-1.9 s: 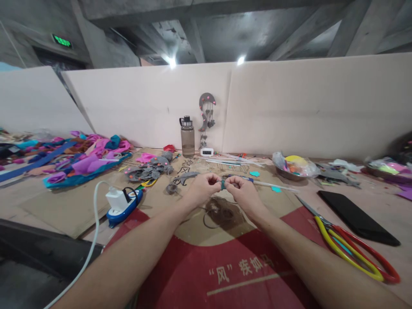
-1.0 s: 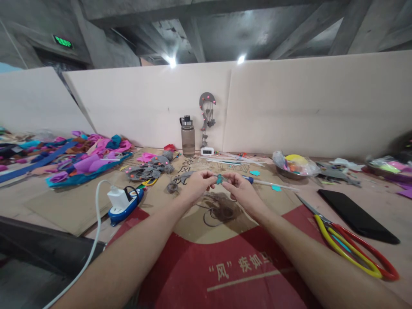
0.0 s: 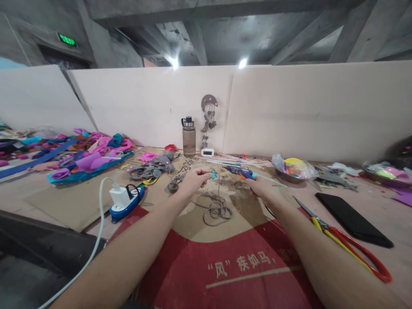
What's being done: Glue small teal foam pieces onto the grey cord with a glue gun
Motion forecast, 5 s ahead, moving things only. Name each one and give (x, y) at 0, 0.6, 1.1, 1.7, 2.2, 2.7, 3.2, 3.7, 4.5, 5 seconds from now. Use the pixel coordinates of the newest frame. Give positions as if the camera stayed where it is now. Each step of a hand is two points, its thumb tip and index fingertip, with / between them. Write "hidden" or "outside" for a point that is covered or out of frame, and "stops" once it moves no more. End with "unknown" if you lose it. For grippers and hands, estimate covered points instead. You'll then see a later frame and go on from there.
small teal foam piece: (214, 174) (208, 170) (207, 171) (208, 171) (208, 171) (207, 170) (208, 168) (219, 175) (222, 179) (222, 179)
blue glue gun: (243, 173) (237, 167) (232, 169) (230, 170) (230, 169) (232, 169) (246, 177) (255, 184) stops
left hand: (214, 175)/(211, 176) (208, 171)/(204, 172) (207, 170)/(203, 173) (208, 170)/(203, 172) (208, 170)/(203, 173) (206, 170)/(202, 172) (209, 169)/(204, 171) (219, 175)/(217, 176) (221, 179)/(220, 180) (221, 179)/(219, 181)
right hand: (243, 181)/(247, 184) (234, 179)/(234, 175) (229, 179)/(231, 180) (229, 179)/(226, 169) (229, 181)/(226, 170) (229, 180)/(229, 178) (244, 181)/(250, 184) (220, 183)/(226, 176) (230, 176)/(228, 184) (229, 176)/(229, 178)

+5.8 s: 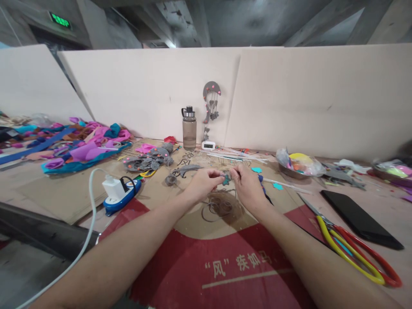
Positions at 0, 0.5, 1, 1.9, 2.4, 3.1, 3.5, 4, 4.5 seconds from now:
left hand: (225, 179)/(226, 179) (229, 182)/(225, 187) (228, 182)/(228, 186) (223, 178)/(221, 182) (219, 174)/(218, 177) (222, 175)/(219, 179) (225, 176)/(224, 179) (227, 179)/(225, 181) (223, 176)/(221, 179)
right hand: (232, 170)/(232, 177) (229, 171)/(232, 181) (227, 171)/(232, 184) (226, 169)/(227, 183) (227, 176)/(226, 169) (228, 177)/(227, 179) (229, 176)/(229, 178) (229, 177)/(229, 180) (225, 175)/(228, 176)

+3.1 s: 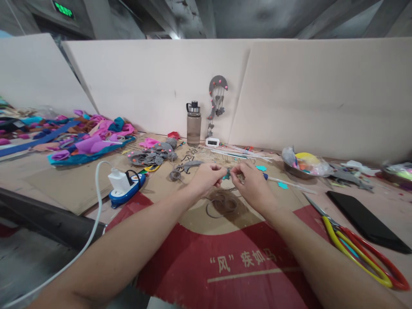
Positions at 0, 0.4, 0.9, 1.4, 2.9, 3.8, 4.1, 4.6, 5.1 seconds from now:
small teal foam piece: (227, 174) (229, 175) (230, 176) (227, 174) (232, 174) (230, 177) (227, 186) stops
left hand: (227, 172)/(225, 176) (231, 173)/(230, 176) (232, 176)/(231, 177) (229, 173)/(226, 175) (230, 174)/(228, 169) (231, 174)/(229, 179) (223, 183)/(222, 182) (231, 176)/(231, 176) (225, 175)/(227, 178)
right hand: (234, 174)/(232, 175) (235, 173)/(235, 175) (235, 174)/(235, 176) (231, 172)/(234, 173) (240, 165)/(238, 170) (233, 175)/(235, 179) (234, 174)/(236, 173) (231, 173)/(236, 171) (229, 176)/(235, 170)

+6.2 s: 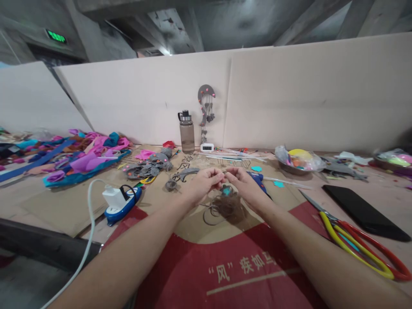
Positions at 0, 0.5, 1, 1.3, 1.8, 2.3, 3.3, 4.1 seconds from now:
small teal foam piece: (227, 191) (227, 185) (223, 180) (221, 178) (223, 184) (218, 180) (221, 178) (226, 181)
left hand: (226, 175)/(221, 180) (223, 178)/(223, 174) (223, 182)/(222, 180) (223, 180)/(218, 178) (223, 183)/(224, 182) (218, 179)/(218, 179) (219, 178)/(220, 176) (224, 181)/(224, 182)
right hand: (226, 173)/(228, 171) (233, 169)/(229, 173) (231, 169)/(229, 173) (224, 179)/(225, 177) (225, 180)/(224, 182) (225, 181)/(224, 183) (230, 183)/(229, 177) (229, 177)/(228, 179)

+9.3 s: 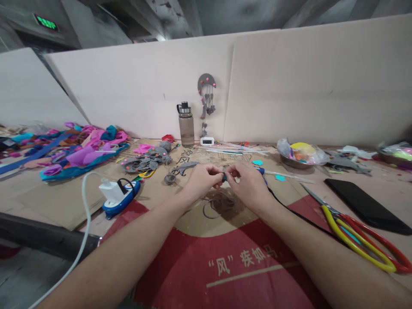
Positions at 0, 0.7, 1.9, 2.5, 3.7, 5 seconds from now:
small teal foam piece: (224, 176) (223, 173) (224, 172) (225, 173) (211, 165) (204, 156)
blue glue gun: (261, 172) (261, 172) (261, 172) (261, 172) (261, 172) (255, 157)
left hand: (223, 177)/(225, 177) (226, 171)/(224, 172) (224, 171)/(222, 175) (224, 175)/(225, 172) (210, 164)/(209, 167) (202, 153)/(199, 157)
right hand: (229, 174)/(229, 176) (229, 174)/(227, 176) (222, 176)/(226, 168) (229, 172)/(229, 174) (228, 176)/(223, 177) (252, 167)/(252, 169)

